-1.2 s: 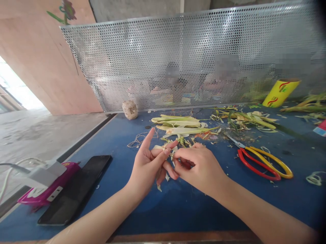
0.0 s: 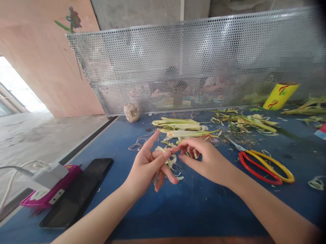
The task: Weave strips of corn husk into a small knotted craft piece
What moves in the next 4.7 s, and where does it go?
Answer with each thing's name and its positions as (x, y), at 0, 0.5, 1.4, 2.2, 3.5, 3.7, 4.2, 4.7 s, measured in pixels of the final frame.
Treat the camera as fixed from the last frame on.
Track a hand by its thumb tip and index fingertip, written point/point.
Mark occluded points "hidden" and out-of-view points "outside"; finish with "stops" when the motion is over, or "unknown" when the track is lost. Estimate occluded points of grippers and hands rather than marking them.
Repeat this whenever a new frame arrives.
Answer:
knotted corn husk strips: (169, 156) (169, 157) (172, 160) (172, 170) (173, 173) (173, 173) (174, 173) (175, 174)
left hand: (170, 151)/(157, 131) (176, 159)/(157, 130) (170, 151)/(159, 133) (174, 156)/(156, 135) (170, 159)/(152, 127) (171, 160)/(150, 127) (164, 149)/(145, 125) (169, 152)/(159, 132)
right hand: (182, 157)/(178, 156) (183, 152)/(184, 156) (183, 155)/(188, 162) (172, 162)/(179, 172) (174, 167)/(173, 177) (171, 171)/(171, 180) (169, 172)/(164, 182) (172, 167)/(169, 174)

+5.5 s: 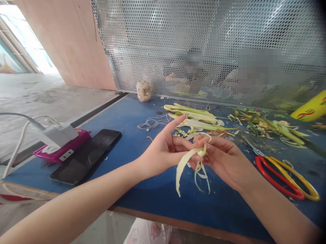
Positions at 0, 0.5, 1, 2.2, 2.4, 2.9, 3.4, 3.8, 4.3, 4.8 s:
knotted corn husk strips: (201, 154) (201, 154) (200, 153) (199, 147) (196, 148) (195, 146) (193, 145) (195, 146) stops
left hand: (199, 158)/(187, 115) (200, 172)/(194, 124) (199, 171)/(194, 128) (202, 182)/(189, 122) (194, 147)/(180, 107) (195, 145)/(180, 116) (192, 139)/(180, 115) (193, 144)/(182, 117) (193, 146)/(186, 120) (195, 151)/(184, 121)
right hand: (204, 147)/(198, 147) (206, 145)/(201, 146) (201, 157)/(195, 148) (198, 147)/(196, 144) (197, 149)/(195, 145) (195, 150)/(195, 149) (196, 146)/(196, 147) stops

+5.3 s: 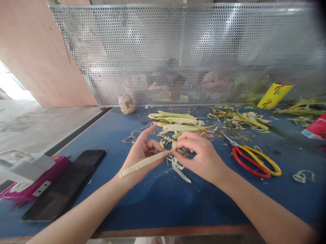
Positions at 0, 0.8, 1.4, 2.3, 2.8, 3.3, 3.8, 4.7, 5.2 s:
left hand: (169, 155)/(157, 126) (172, 153)/(158, 128) (171, 154)/(164, 131) (170, 151)/(163, 129) (171, 153)/(164, 132) (167, 153)/(165, 128) (167, 154)/(168, 128) (171, 157)/(151, 120) (171, 160)/(153, 121)
right hand: (175, 152)/(176, 155) (172, 155)/(172, 155) (175, 156)/(175, 156) (174, 159)/(174, 154) (173, 157)/(175, 158) (175, 156)/(172, 151) (173, 158)/(175, 153) (172, 154)/(168, 151) (171, 154)/(170, 152)

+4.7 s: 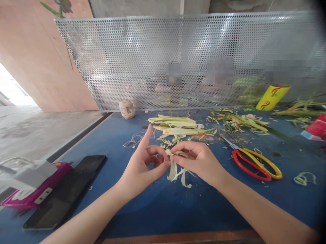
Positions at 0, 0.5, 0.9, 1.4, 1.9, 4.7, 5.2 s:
knotted corn husk strips: (172, 157) (172, 159) (172, 155) (170, 153) (168, 152) (168, 160) (172, 169)
left hand: (171, 162)/(151, 125) (171, 165)/(153, 126) (166, 156)/(167, 134) (165, 158)/(162, 129) (158, 150)/(159, 122) (155, 157)/(164, 130) (165, 160)/(172, 137)
right hand: (172, 158)/(169, 155) (171, 158)/(170, 157) (174, 160)/(171, 154) (176, 150)/(174, 151) (177, 150)/(178, 161) unknown

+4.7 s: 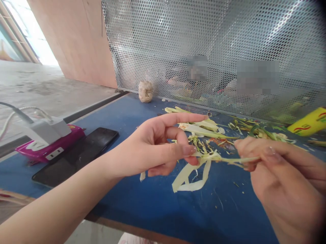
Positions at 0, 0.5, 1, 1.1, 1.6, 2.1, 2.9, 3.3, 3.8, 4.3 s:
knotted corn husk strips: (211, 157) (208, 169) (205, 167) (205, 169) (207, 165) (208, 169) (204, 165) (199, 165) (195, 162) (195, 161)
left hand: (196, 149)/(207, 119) (203, 157)/(212, 131) (205, 159)/(209, 131) (207, 161)/(211, 132) (202, 158)/(204, 128) (198, 179)/(206, 132) (193, 143)/(194, 129) (186, 152)/(198, 130) (194, 167)/(198, 133) (200, 159)/(199, 136)

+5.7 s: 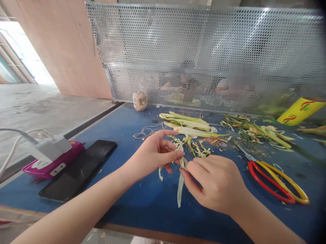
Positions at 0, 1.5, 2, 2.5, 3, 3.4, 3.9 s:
knotted corn husk strips: (182, 161) (180, 170) (184, 164) (188, 149) (184, 153) (184, 153) (184, 151)
left hand: (188, 155)/(180, 134) (188, 164)/(188, 145) (186, 160)/(186, 143) (189, 157)/(179, 131) (179, 153)/(180, 129) (178, 154)/(182, 134) (179, 157)/(178, 131)
right hand: (185, 170)/(194, 181) (188, 170)/(187, 171) (194, 159)/(193, 163) (196, 152)/(194, 153) (189, 155)/(188, 159) (184, 159)/(183, 161) (187, 153)/(186, 153)

